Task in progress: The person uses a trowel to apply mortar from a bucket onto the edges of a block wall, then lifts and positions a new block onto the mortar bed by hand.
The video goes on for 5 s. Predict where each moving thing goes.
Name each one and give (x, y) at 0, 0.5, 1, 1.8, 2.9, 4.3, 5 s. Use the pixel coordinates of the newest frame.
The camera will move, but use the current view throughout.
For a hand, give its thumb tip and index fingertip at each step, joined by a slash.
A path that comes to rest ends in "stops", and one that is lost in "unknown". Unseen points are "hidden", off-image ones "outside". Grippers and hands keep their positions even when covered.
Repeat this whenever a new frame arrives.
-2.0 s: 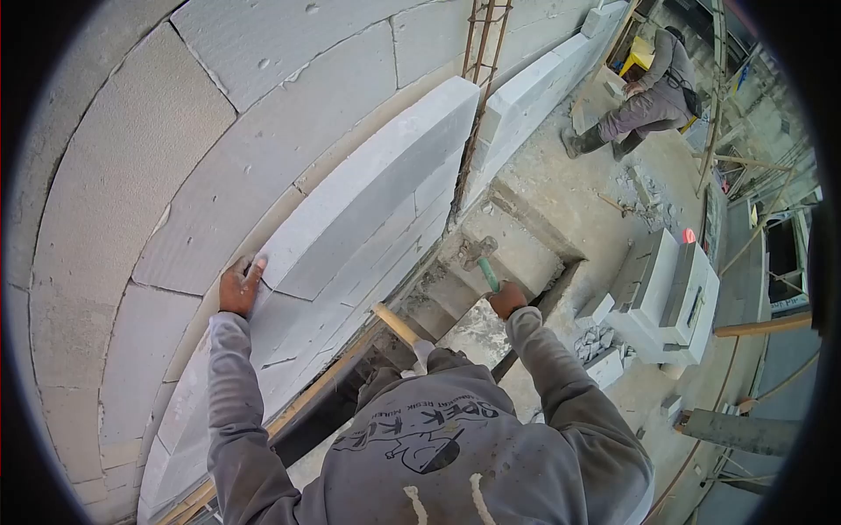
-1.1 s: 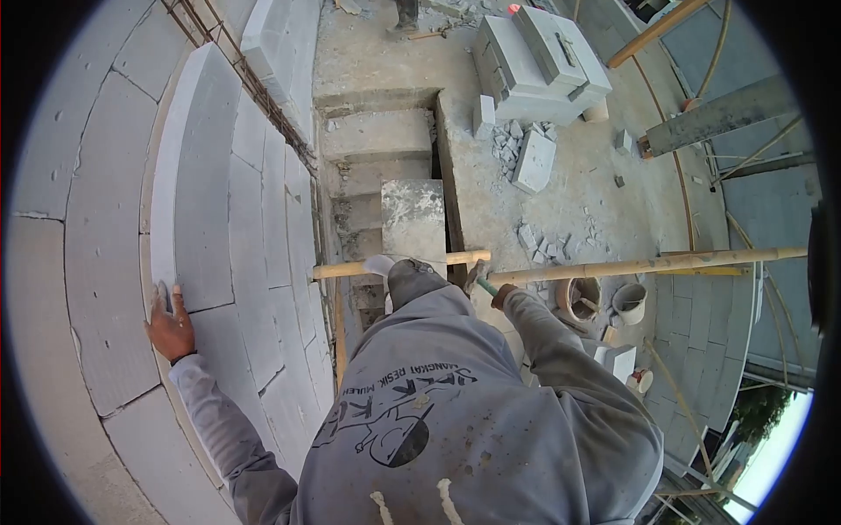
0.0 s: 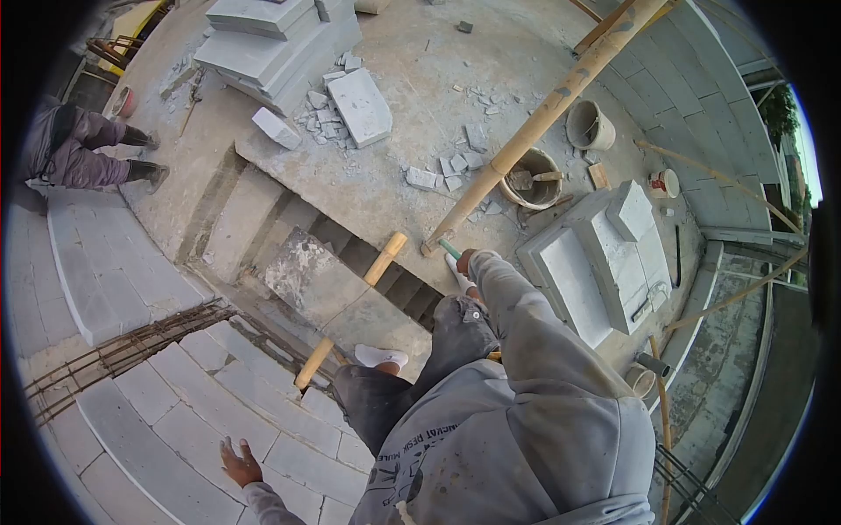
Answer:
hammer with green handle: (445, 247) (448, 119) stops
mortar bucket: (531, 180) (531, 180) (531, 180) (565, 225) (272, 473) (238, 510) (229, 521)
trowel with wooden handle: (532, 179) (532, 179) (532, 179) (559, 224) (244, 461) (219, 427) (241, 373)
left hand: (242, 443)/(227, 440) (402, 277)/(383, 279) (448, 247)/(430, 253) (480, 278)/(459, 291) (268, 507)/(269, 490) outside outside
right hand: (457, 270)/(464, 273) (464, 203)/(463, 211) (532, 201)/(527, 206) (592, 222)/(596, 227) (267, 436)/(246, 419) (220, 422)/(207, 419) (239, 352)/(226, 360)

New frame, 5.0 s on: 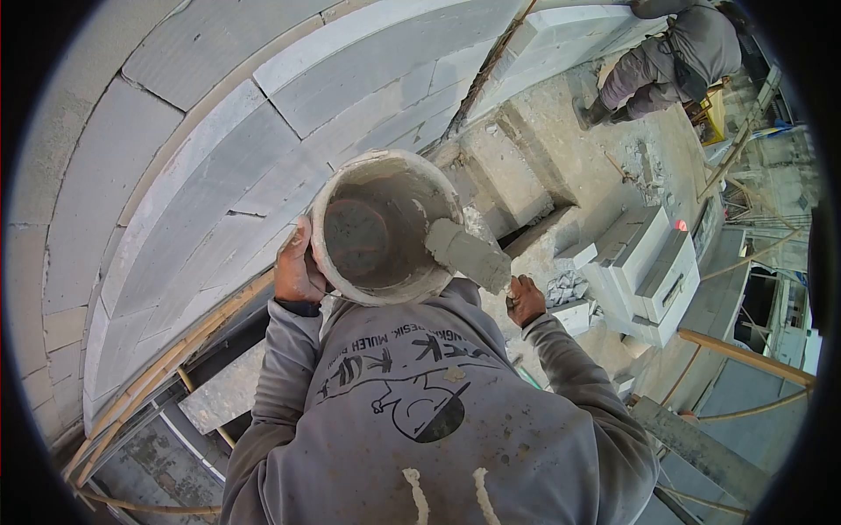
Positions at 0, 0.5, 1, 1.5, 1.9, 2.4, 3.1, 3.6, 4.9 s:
mortar bucket: (386, 228) (367, 194) (365, 203) (369, 218) (358, 234) (314, 255) (287, 273) (281, 276) (271, 293)
trowel with wooden handle: (478, 261) (468, 209) (442, 225) (420, 264) (389, 244) (279, 77) (239, 119) (241, 97) (249, 93)
left hand: (298, 219)/(324, 209) (298, 191)/(316, 188) (319, 178)/(332, 199) (321, 169)/(332, 180) (299, 207)/(310, 219) (264, 239)/(277, 247) (252, 259)/(262, 269) (249, 266)/(260, 272) (247, 285)/(257, 289)
right hand: (512, 299)/(511, 283) (519, 257)/(524, 227) (500, 234)/(514, 219) (473, 261)/(465, 244) (448, 266)/(445, 257) (345, 87)/(347, 49) (258, 136)/(262, 131) (272, 129)/(272, 93) (267, 114)/(280, 89)

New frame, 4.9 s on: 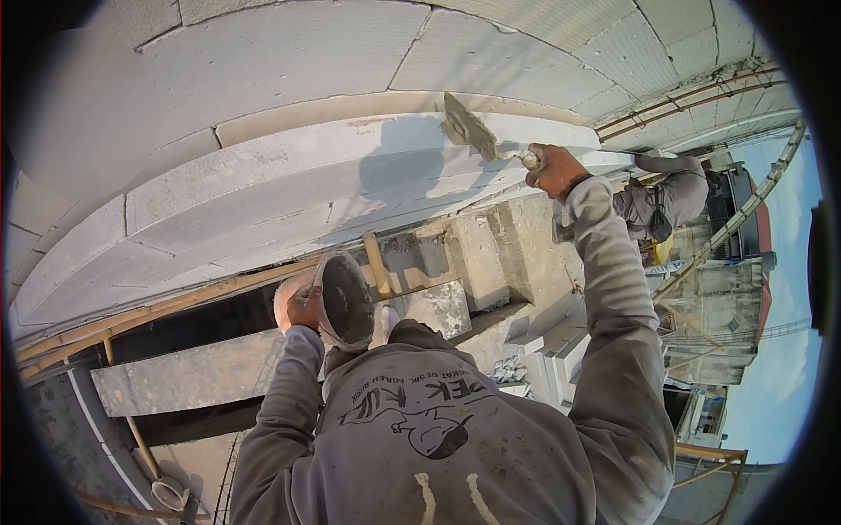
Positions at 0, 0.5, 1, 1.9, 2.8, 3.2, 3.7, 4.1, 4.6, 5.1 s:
mortar bucket: (332, 301) (339, 294) (352, 298) (323, 310) (296, 344) (305, 337) (323, 342) (341, 337) (375, 316) (362, 302)
trowel with wooden handle: (477, 134) (471, 141) (457, 152) (477, 106) (393, 277) (358, 295) (367, 315) (382, 331) (380, 343) (422, 267)
left hand: (317, 284)/(318, 292) (328, 279)/(327, 287) (341, 281)/(337, 288) (311, 299)/(309, 303) (286, 330)/(285, 331) (273, 336)/(275, 329) (280, 327)/(282, 318) (290, 324)/(293, 317) (312, 313)/(317, 310) (314, 291)/(317, 299)
right hand: (530, 180)/(531, 165) (517, 187)/(523, 170) (499, 207)/(503, 189) (538, 124)/(537, 122) (422, 317)/(420, 319) (415, 327)/(409, 310) (406, 288)/(395, 277) (415, 300)/(409, 297) (428, 331)/(405, 320) (442, 312)/(437, 309)

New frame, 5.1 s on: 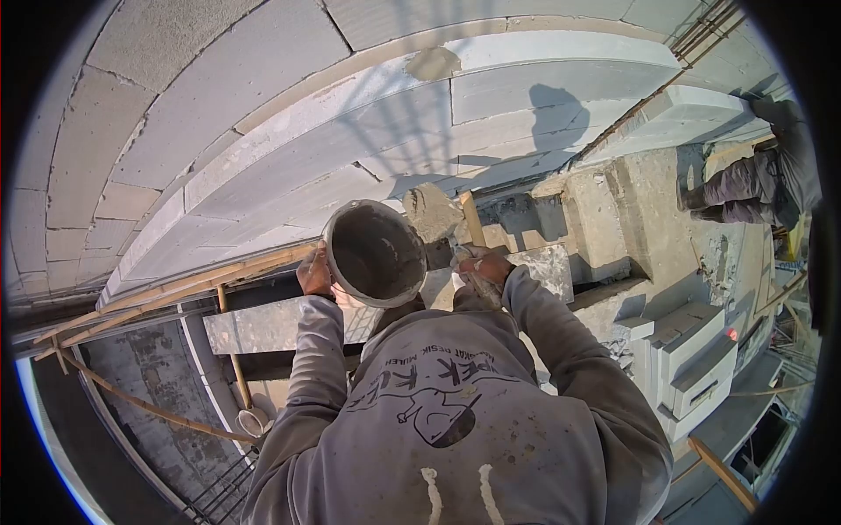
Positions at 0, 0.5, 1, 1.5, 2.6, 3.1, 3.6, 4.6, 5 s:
mortar bucket: (373, 255) (331, 258) (284, 280) (286, 282) (302, 277) (300, 288) (306, 275) (362, 268) (435, 263)
trowel with wooden handle: (438, 219) (359, 202) (325, 177) (344, 189) (360, 217) (361, 192) (378, 200) (409, 270) (472, 297)
left hand: (319, 243)/(328, 250) (289, 249)/(296, 254) (265, 271)/(266, 272) (260, 271)/(264, 274) (271, 266)/(274, 264) (272, 274)/(273, 271) (275, 263)/(278, 260) (323, 240)/(330, 240) (394, 214)/(403, 219)
right hand: (458, 271)/(457, 267) (357, 241)/(359, 244) (317, 176)/(322, 178) (332, 225)/(332, 227) (336, 249)/(353, 243) (335, 219)/(352, 220) (365, 236)/(382, 228) (388, 319)/(397, 303) (463, 343)/(479, 334)

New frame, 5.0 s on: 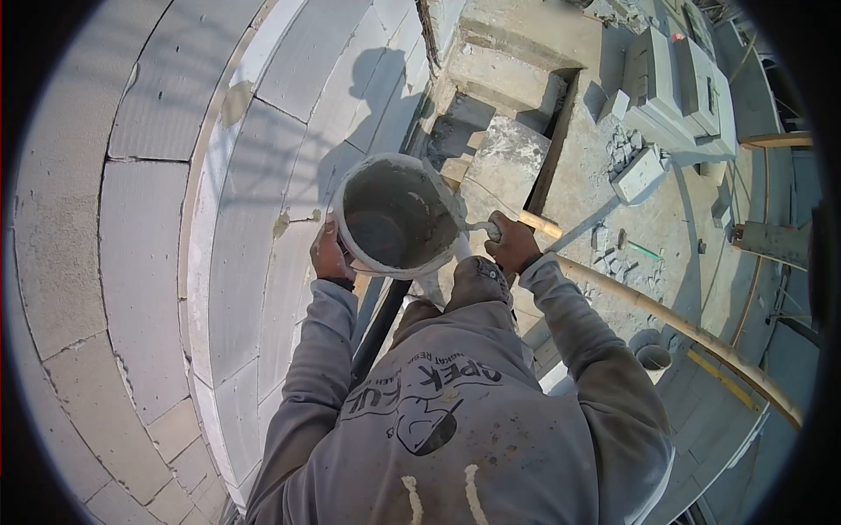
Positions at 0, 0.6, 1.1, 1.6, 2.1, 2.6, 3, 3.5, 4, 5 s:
mortar bucket: (397, 217) (449, 101) (215, 66) (97, 165) (207, 72) (321, 98) (346, 106) (384, 129) (412, 164) (393, 255)
trowel with wooden handle: (453, 207) (502, 139) (440, 15) (355, 107) (533, 40) (502, 125) (470, 171) (430, 196) (423, 168) (435, 124)
left hand: (326, 219)/(340, 215) (350, 57)/(363, 69) (55, 145)/(83, 105) unknown
right hand: (489, 247)/(494, 227) (546, 195)/(553, 175) (511, 82)/(512, 54) (435, 145)/(424, 110) (578, 104)/(586, 100) (566, 147)/(589, 126) (525, 179)/(544, 157) (481, 210)/(501, 196) (473, 194)/(487, 200) (443, 169)/(450, 165)

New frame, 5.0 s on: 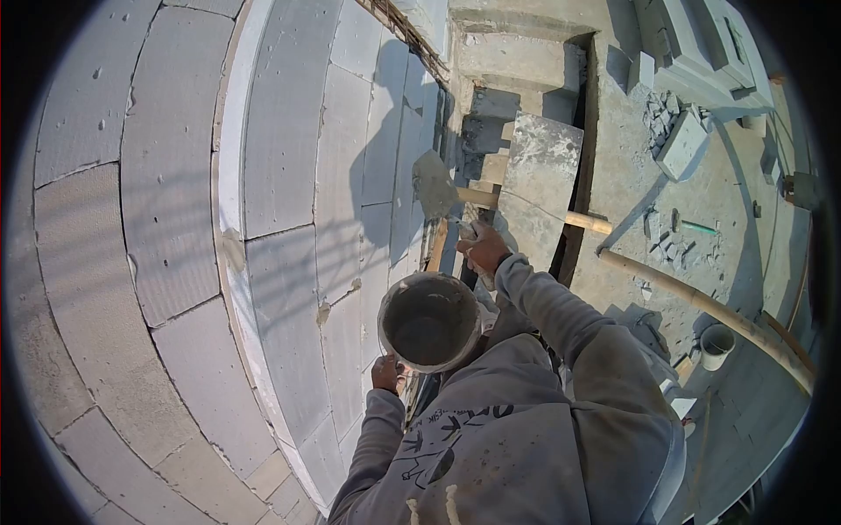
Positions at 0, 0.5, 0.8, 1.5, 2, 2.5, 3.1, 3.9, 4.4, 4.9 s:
mortar bucket: (430, 323) (437, 307) (439, 289) (430, 294) (435, 276) (439, 293) (432, 279) (433, 280) (441, 281) (431, 285)
trowel with wooden handle: (439, 192) (420, 163) (398, 110) (366, 122) (382, 91) (374, 116) (376, 115) (381, 103) (381, 138) (362, 140)
left hand: (389, 350)/(396, 357) (396, 332)/(403, 345) (400, 316)/(407, 331) (401, 316)/(405, 332) (411, 301)/(413, 316) (419, 307)/(417, 326) (415, 297)/(415, 314) stops
right hand: (456, 246)/(467, 230) (438, 210)/(448, 197) (418, 148)/(432, 132) (385, 164)/(391, 149) (393, 126)/(407, 113) (385, 150)/(396, 137) (389, 150)/(399, 141) (409, 128)/(416, 112) (407, 166)/(413, 153) (375, 180)/(385, 167)

